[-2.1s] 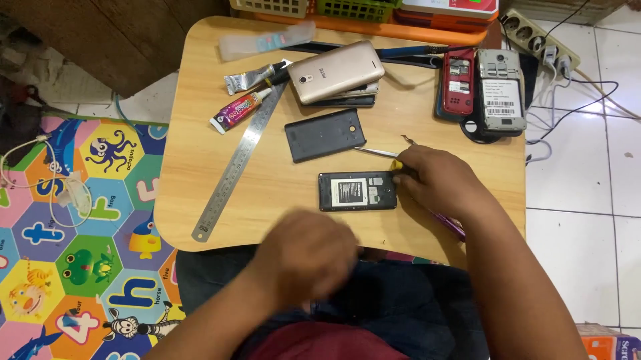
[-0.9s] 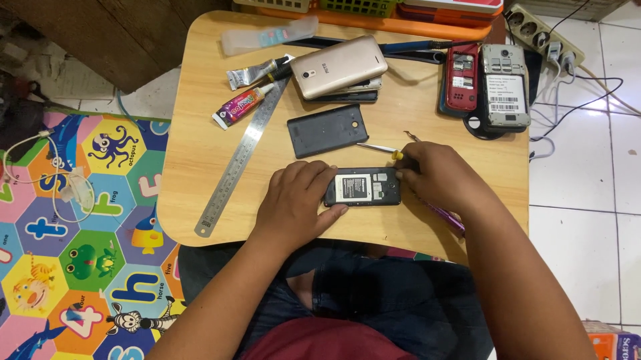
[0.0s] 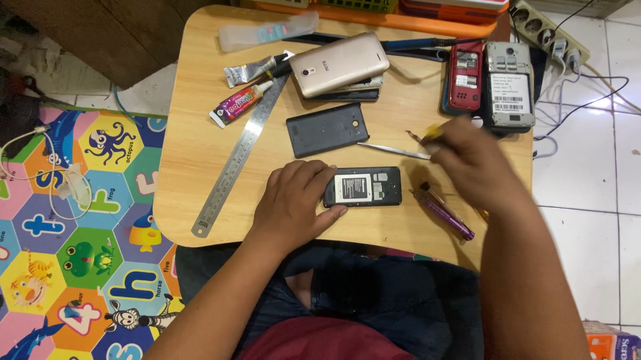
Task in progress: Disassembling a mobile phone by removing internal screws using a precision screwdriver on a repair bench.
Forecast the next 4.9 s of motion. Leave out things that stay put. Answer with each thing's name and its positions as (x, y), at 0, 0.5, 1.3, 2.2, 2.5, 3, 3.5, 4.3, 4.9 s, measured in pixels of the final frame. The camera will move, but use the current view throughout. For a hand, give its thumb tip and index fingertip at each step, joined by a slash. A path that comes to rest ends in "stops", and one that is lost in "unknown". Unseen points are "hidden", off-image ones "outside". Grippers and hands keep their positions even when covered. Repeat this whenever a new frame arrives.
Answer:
black screwdriver with yellow cap: (441, 139) (471, 187) (452, 206) (448, 207) (442, 209) (438, 200) (430, 203) (435, 198) (436, 198)
right hand: (426, 165)/(424, 151) (483, 184)/(463, 184) (436, 213)/(479, 185) (433, 212)/(472, 185) (424, 213)/(460, 180) (424, 203)/(460, 176) (429, 205)/(446, 188) (431, 201)/(463, 183) (431, 202)/(469, 182)

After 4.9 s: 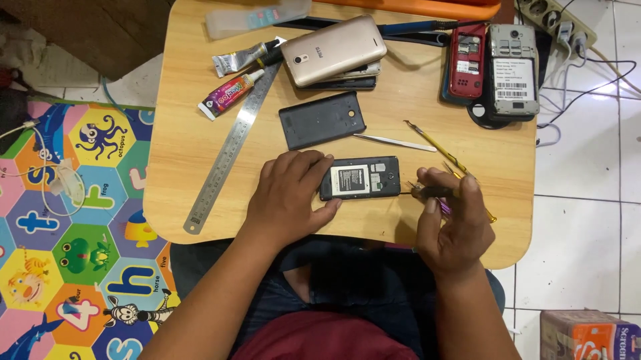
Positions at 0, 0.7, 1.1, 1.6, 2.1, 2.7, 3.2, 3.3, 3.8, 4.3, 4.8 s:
black screwdriver with yellow cap: (436, 192) (436, 192) (439, 199) (433, 208) (443, 207) (409, 203) (402, 201) (402, 202) (373, 202) (381, 196) (371, 197)
right hand: (430, 196)/(471, 176) (417, 196)/(469, 180) (434, 207)/(489, 189) (435, 216)/(470, 210) (440, 218)/(481, 213) (401, 208)/(448, 188) (397, 208)/(438, 191) (395, 208)/(437, 192) (367, 205)/(382, 198) (373, 203)/(392, 184) (369, 203)/(367, 196)

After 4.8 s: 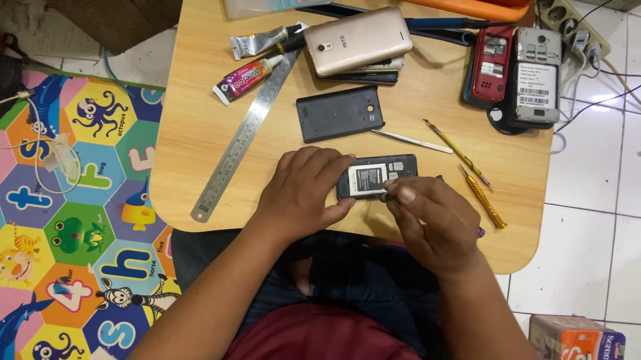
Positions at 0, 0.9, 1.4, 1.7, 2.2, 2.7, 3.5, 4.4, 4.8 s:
black phone with exposed battery: (376, 177) (376, 175) (377, 176) (377, 177) (384, 175) (385, 179) (386, 176) (390, 176) (385, 178)
black screwdriver with yellow cap: (393, 198) (394, 189) (394, 197) (391, 196) (399, 207) (406, 209) (406, 204) (419, 196) (412, 198)
left hand: (347, 202)/(351, 159) (347, 201)/(349, 163) (348, 202)/(350, 164) (349, 204)/(351, 165) (398, 213)/(417, 192) (407, 218)/(391, 216) (400, 215)/(395, 206) (419, 214)/(402, 205) (412, 212)/(398, 199)
right hand: (388, 204)/(391, 197) (407, 200)/(424, 190) (390, 205)/(405, 199) (388, 200)/(398, 196) (407, 218)/(397, 211) (400, 215)/(404, 214) (403, 208)/(416, 211) (415, 203)/(426, 199) (407, 209)/(417, 205)

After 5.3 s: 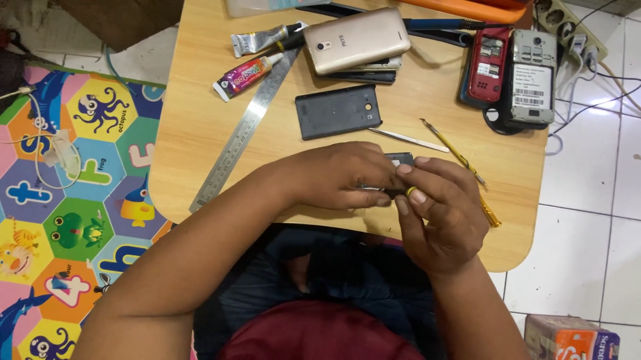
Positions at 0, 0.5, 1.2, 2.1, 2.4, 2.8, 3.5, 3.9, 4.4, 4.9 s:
left hand: (402, 208)/(392, 200) (398, 207)/(387, 195) (395, 215)/(386, 196) (399, 216)/(395, 197) (402, 214)/(390, 196) (404, 218)/(389, 194) (392, 211)/(379, 196) stops
right hand: (395, 197)/(405, 198) (395, 201)/(406, 202) (389, 206)/(402, 208) (399, 201)/(408, 203) (395, 205)/(407, 204) (396, 205)/(408, 207) (382, 205)/(394, 204) (382, 208)/(391, 207) (390, 206)/(401, 207) (388, 207)/(400, 209)

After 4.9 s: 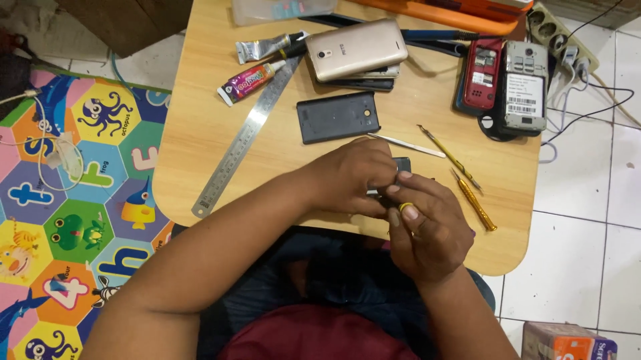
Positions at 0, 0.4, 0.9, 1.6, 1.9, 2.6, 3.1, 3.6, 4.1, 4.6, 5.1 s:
black screwdriver with yellow cap: (393, 202) (420, 187) (416, 149) (399, 147) (394, 145) (388, 146) (385, 144) (378, 144) (382, 140) (380, 133) (388, 139)
left hand: (396, 219)/(382, 198) (349, 199)/(346, 156) (342, 205)/(334, 156) (341, 204)/(335, 156) (341, 204)/(335, 156) (375, 158)/(395, 130) (387, 161)/(396, 152) (388, 167)/(378, 147) (379, 153)/(392, 147) (382, 154)/(382, 154) (383, 156)/(392, 155)
right hand: (387, 206)/(399, 208) (413, 192)/(448, 184) (427, 156)/(457, 148) (413, 157)/(439, 150) (413, 153)/(435, 134) (409, 156)/(406, 141) (405, 156)/(402, 147) (406, 153)/(401, 142) (407, 149)/(401, 137) (404, 145)/(398, 138) (405, 150)/(402, 145)

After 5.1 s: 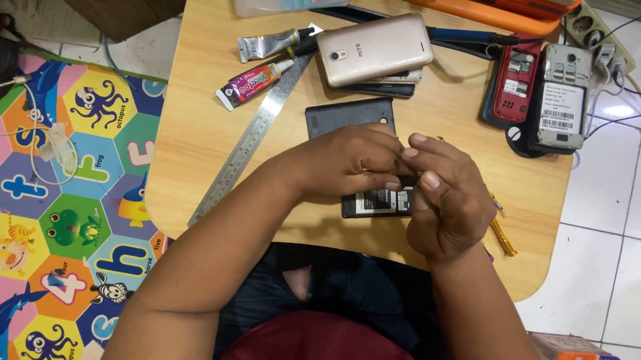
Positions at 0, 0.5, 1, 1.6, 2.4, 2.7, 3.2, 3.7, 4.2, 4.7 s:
black screwdriver with yellow cap: (411, 177) (411, 168) (509, 215) (485, 217) stops
purple precision screwdriver: (467, 240) (467, 240) (467, 240) (463, 236) (512, 269) (441, 235) (433, 220) (419, 222) (415, 226) (397, 235)
left hand: (401, 187)/(411, 184) (406, 187)/(382, 172) (347, 229)/(343, 172) (347, 227)/(345, 176) (345, 225)/(342, 175) stops
right hand: (429, 187)/(427, 184) (425, 172)/(441, 167) (505, 212)/(514, 191) (467, 254)/(484, 251) (596, 249)/(584, 239) (485, 211)/(468, 206) (466, 206)/(458, 199) (447, 218)/(443, 210) (452, 224)/(432, 217) (429, 237)/(407, 242)

